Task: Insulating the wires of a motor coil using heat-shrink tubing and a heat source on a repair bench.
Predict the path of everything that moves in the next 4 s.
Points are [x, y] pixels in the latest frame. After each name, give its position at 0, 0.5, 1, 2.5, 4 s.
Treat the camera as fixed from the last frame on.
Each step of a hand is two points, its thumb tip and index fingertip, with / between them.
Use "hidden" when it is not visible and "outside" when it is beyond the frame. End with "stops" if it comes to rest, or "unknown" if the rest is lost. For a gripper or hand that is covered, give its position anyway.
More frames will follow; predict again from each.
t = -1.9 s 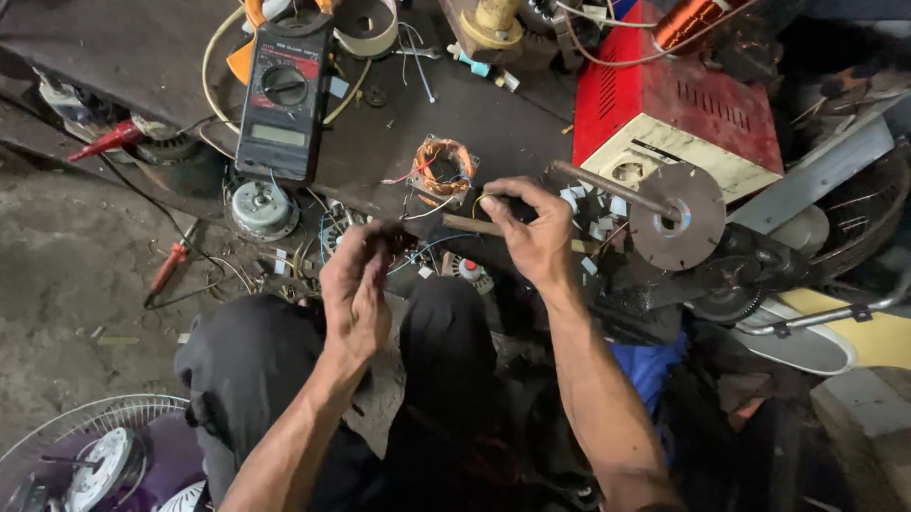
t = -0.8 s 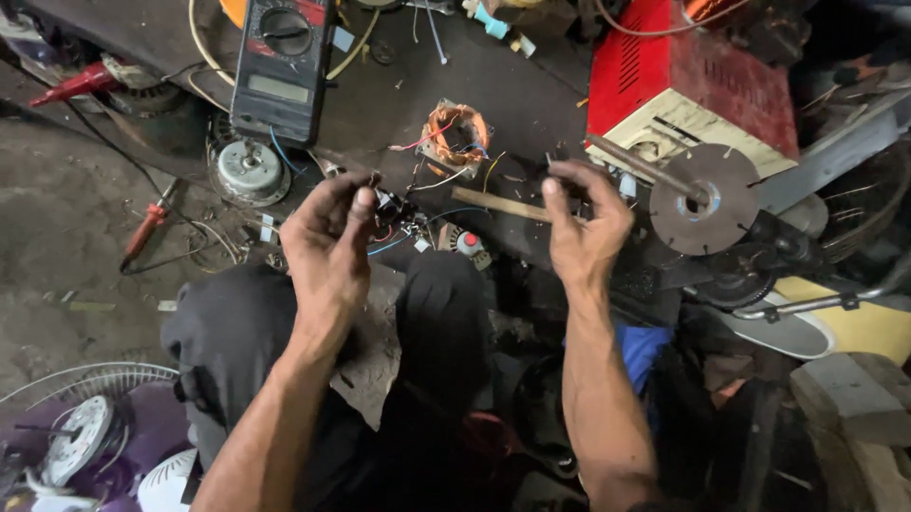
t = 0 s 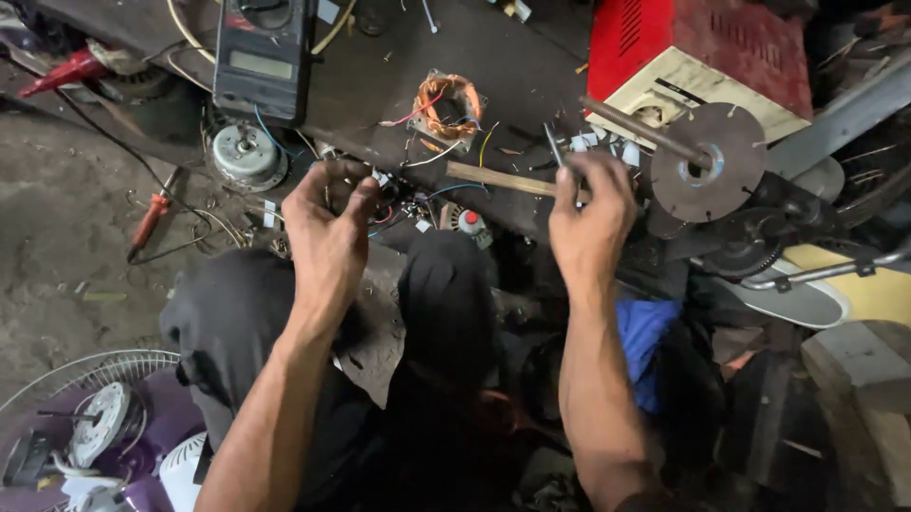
dark cigarette lighter: hidden [561, 139] [530, 210] [455, 230] [445, 222]
left hand: [373, 181]/[372, 173] [407, 179]/[399, 167] [414, 171]/[411, 170] [415, 156]/[420, 168] [417, 168]/[421, 177]
right hand: [563, 168]/[564, 161] [549, 138]/[565, 114] [521, 210]/[526, 190] [480, 201]/[448, 211] [471, 192]/[460, 202]

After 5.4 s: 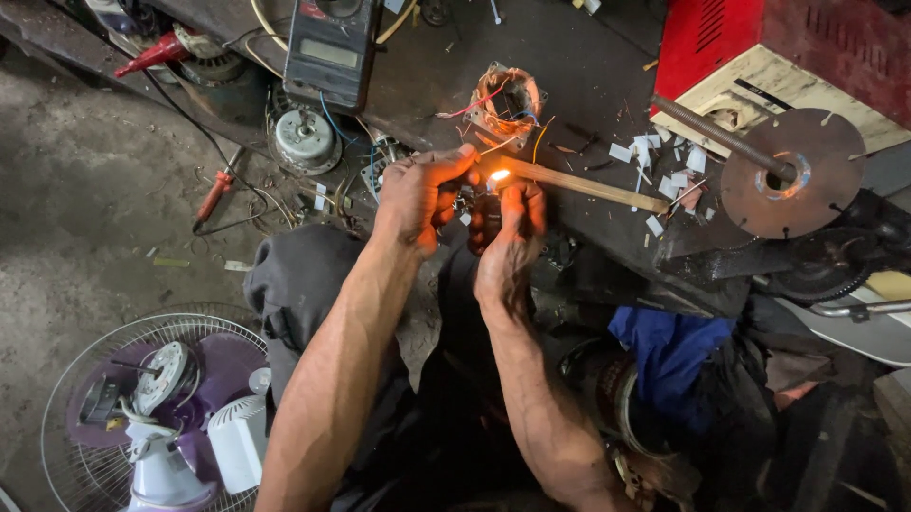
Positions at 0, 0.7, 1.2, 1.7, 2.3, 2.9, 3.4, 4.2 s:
dark cigarette lighter: [491, 206] [491, 209] [531, 216] [515, 196] [512, 198] [616, 218] [648, 152] [648, 152]
left hand: [467, 149]/[468, 163] [470, 145]/[466, 171] [468, 148]/[466, 167] [469, 157]/[473, 161] [486, 173]/[483, 175] [481, 169]/[476, 174] [478, 168]/[477, 171] [462, 186]/[461, 175]
right hand: [518, 185]/[502, 196] [520, 184]/[505, 195] [501, 200]/[522, 193] [485, 193]/[495, 184] [489, 190]/[504, 187] [590, 181]/[603, 183] [494, 189]/[495, 181] [497, 174]/[492, 167]

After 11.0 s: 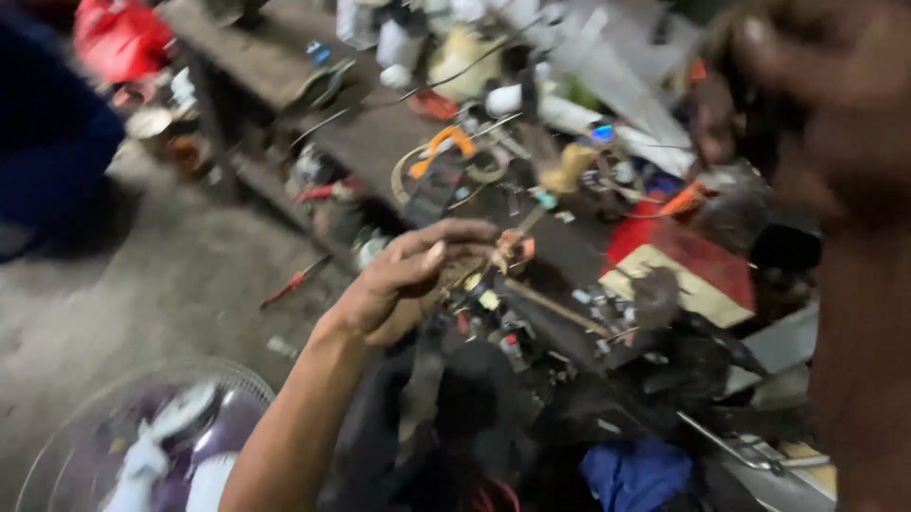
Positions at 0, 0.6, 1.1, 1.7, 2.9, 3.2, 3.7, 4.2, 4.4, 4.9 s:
small yellow transformer with leads: hidden [202, 364] [221, 369] [222, 359] [228, 377] [229, 372] [180, 358] [224, 365] [236, 373] [234, 347]
left hand: [451, 255]/[498, 228] [234, 385]/[207, 326] [261, 391]/[230, 332] [256, 376]/[228, 333] [195, 372]/[233, 363] [223, 393]/[239, 352] [212, 365]/[181, 335] [253, 379]/[222, 340] [263, 390]/[243, 348] [241, 362]/[242, 332]

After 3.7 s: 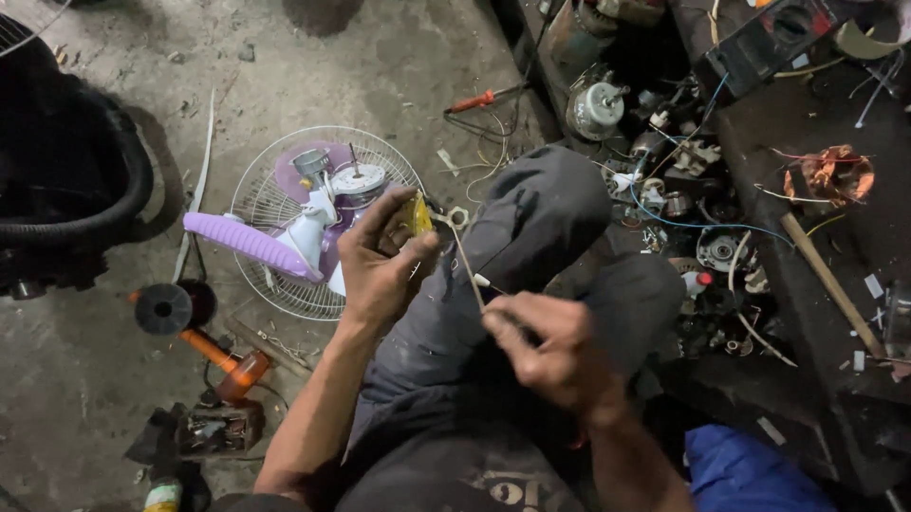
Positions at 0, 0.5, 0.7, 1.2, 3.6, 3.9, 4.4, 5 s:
small yellow transformer with leads: [413, 220] [443, 240] [456, 254] [461, 226] hidden hidden hidden hidden
left hand: [436, 238]/[410, 193] [468, 265]/[445, 212] [471, 278]/[458, 227] [465, 245]/[460, 207] outside [796, 220]/[806, 206] [694, 241]/[695, 234] [691, 248]/[690, 244]
right hand: [489, 317]/[482, 315] [495, 272]/[500, 237] [488, 233]/[487, 241] [472, 308]/[467, 306] [621, 325]/[624, 317] [662, 334]/[666, 326] [812, 289]/[814, 282] [864, 273]/[872, 272]

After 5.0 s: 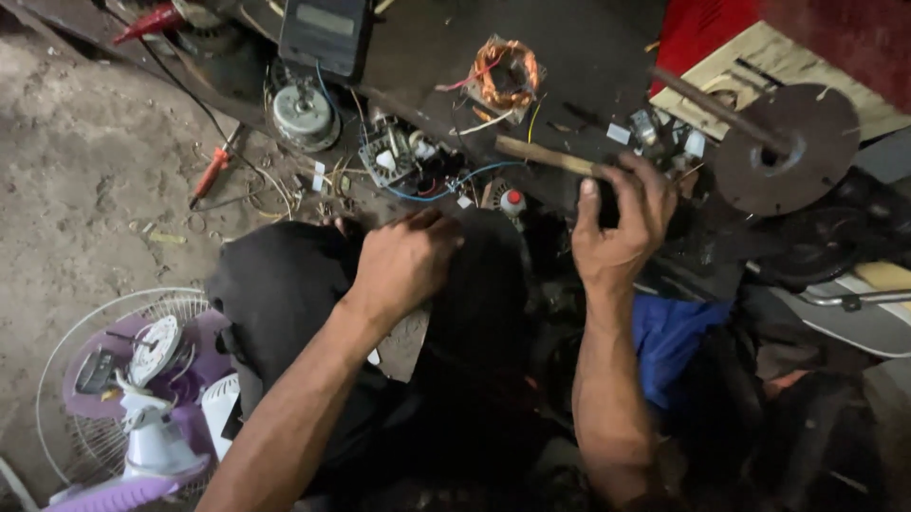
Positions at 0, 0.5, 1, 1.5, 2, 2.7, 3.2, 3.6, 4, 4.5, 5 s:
thin scrap wire with sleeving: hidden hidden hidden [357, 199] [417, 271] [439, 272] [455, 196] [455, 184] [460, 194] [467, 173] [469, 182]
left hand: [452, 243]/[453, 232] [424, 244]/[426, 225] [341, 211]/[343, 168] [370, 218]/[366, 225] [412, 254]/[418, 270] [422, 280]/[403, 258] [419, 222]/[430, 218] [436, 199]/[446, 180] [445, 191]/[455, 178] [458, 174]/[469, 164] [468, 179]/[474, 170]
right hand: [590, 177]/[596, 166] [588, 185]/[603, 174] [489, 286]/[499, 266] [480, 290]/[483, 277] [428, 299]/[431, 282] [461, 273]/[454, 270] [478, 205]/[469, 191] [475, 161]/[464, 162] [475, 171]/[474, 171] [480, 181]/[479, 166] [480, 174]/[475, 163]

